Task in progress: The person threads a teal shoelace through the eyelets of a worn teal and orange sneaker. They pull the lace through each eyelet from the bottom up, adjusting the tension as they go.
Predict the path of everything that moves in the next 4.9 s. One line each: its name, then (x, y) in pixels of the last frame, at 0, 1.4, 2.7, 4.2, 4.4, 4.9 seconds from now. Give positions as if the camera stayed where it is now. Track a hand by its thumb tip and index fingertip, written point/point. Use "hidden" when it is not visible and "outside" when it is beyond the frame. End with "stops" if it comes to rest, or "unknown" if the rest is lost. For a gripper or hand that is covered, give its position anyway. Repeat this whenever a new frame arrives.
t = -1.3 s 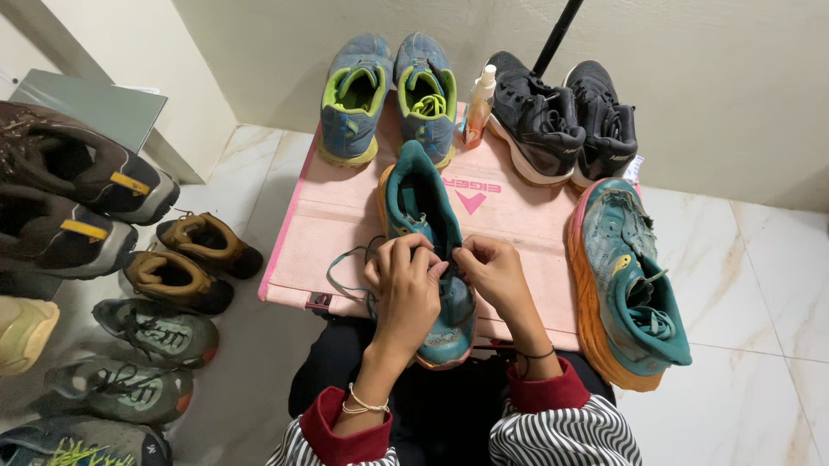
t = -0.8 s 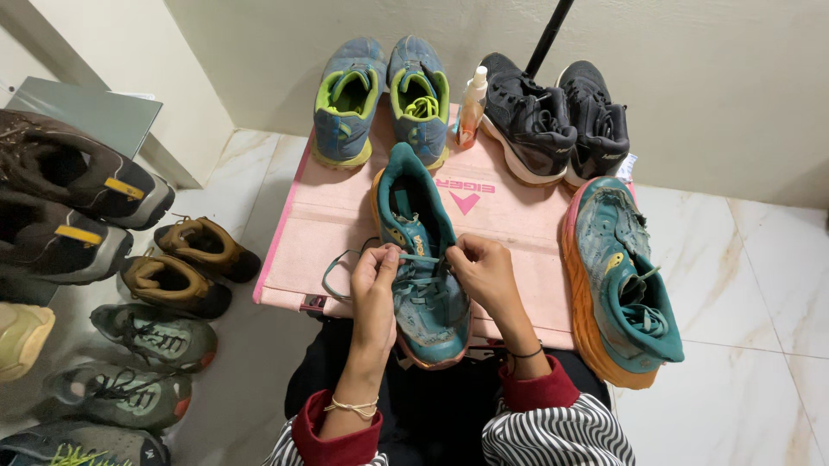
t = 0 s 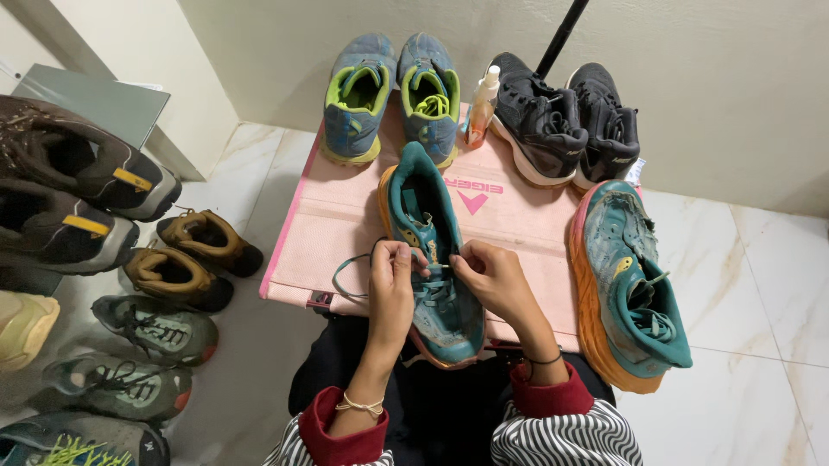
teal shoelace: (429, 269) (454, 272) (432, 270) (439, 273) stops
left hand: (403, 243)/(412, 255) (428, 267)/(425, 265) (421, 265)/(407, 271) (425, 266)/(422, 287) (454, 279)/(439, 268) (448, 277)/(433, 274)
right hand: (454, 259)/(460, 268) (607, 216)/(623, 203) (464, 262)/(468, 250) (467, 252)/(468, 264) stops

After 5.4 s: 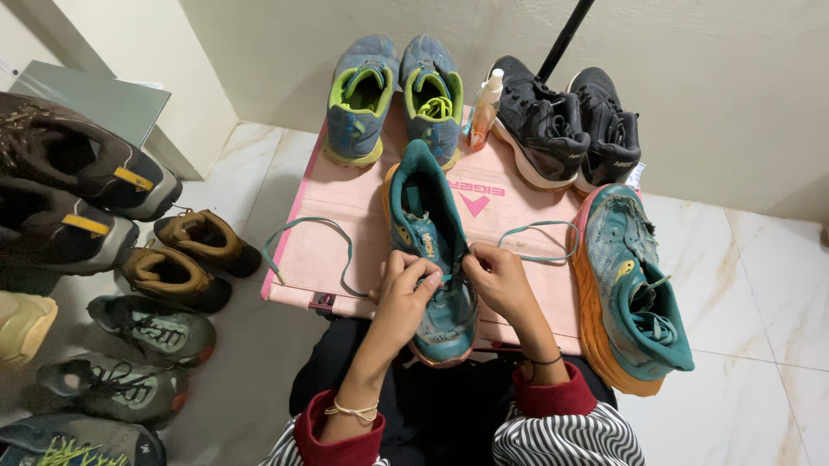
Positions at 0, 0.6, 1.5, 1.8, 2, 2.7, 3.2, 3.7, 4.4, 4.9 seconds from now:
teal shoelace: (440, 277) (447, 276) (444, 279) (447, 270) (442, 280) (422, 275) (446, 279) (435, 273) (447, 278) (427, 271)
left hand: (438, 273)/(436, 284) (445, 274)/(445, 274) (437, 265)/(436, 285) (452, 272)/(444, 277) (439, 259)/(445, 283) (392, 254)/(380, 264) (451, 277)/(441, 281) (416, 259)/(425, 277) (445, 274)/(442, 283) (402, 253)/(412, 265)

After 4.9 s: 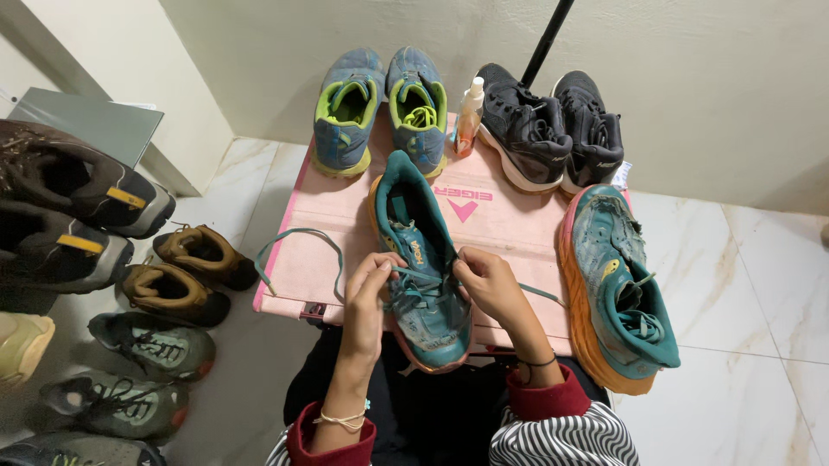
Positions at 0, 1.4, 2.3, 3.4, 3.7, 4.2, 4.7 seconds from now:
teal shoelace: (413, 278) (436, 283) (418, 280) (422, 279) (437, 283) (424, 282) (415, 277)
left hand: (388, 261)/(398, 272) (423, 272)/(425, 252) (400, 272)/(412, 282) (402, 267)/(415, 279) (441, 283)/(428, 279) (419, 273)/(411, 282) (383, 266)/(388, 270)

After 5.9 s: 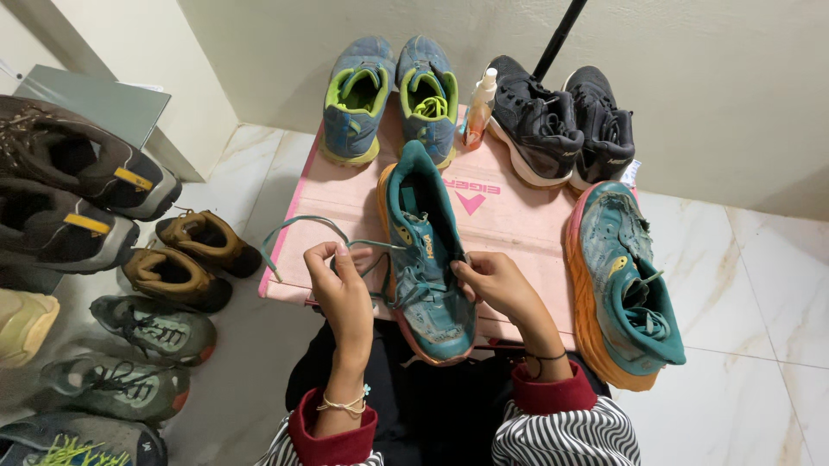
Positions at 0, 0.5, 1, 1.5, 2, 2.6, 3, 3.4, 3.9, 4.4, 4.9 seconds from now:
teal shoelace: (372, 245) (416, 269) (415, 275) (420, 276) (418, 272) (417, 282) (423, 277) (422, 283) (418, 285) (421, 279) (427, 270)
left hand: (341, 245)/(342, 248) (429, 267)/(406, 268) (426, 270)/(405, 275) (408, 275)/(396, 260) (421, 277)/(411, 264) (399, 266)/(401, 261) (427, 278)/(398, 291) (410, 274)/(399, 290) (410, 274)/(397, 294) (414, 273)/(397, 291) (405, 271)/(392, 288)
right hand: (453, 268)/(457, 285) (433, 295)/(433, 286) (427, 295)/(434, 289) (428, 291)/(432, 286) (425, 285)/(431, 287) (429, 289)/(434, 286) (425, 290)/(434, 287) (431, 278)/(439, 285) (422, 286)/(426, 283) (431, 281)/(427, 262) (458, 255)/(453, 253)

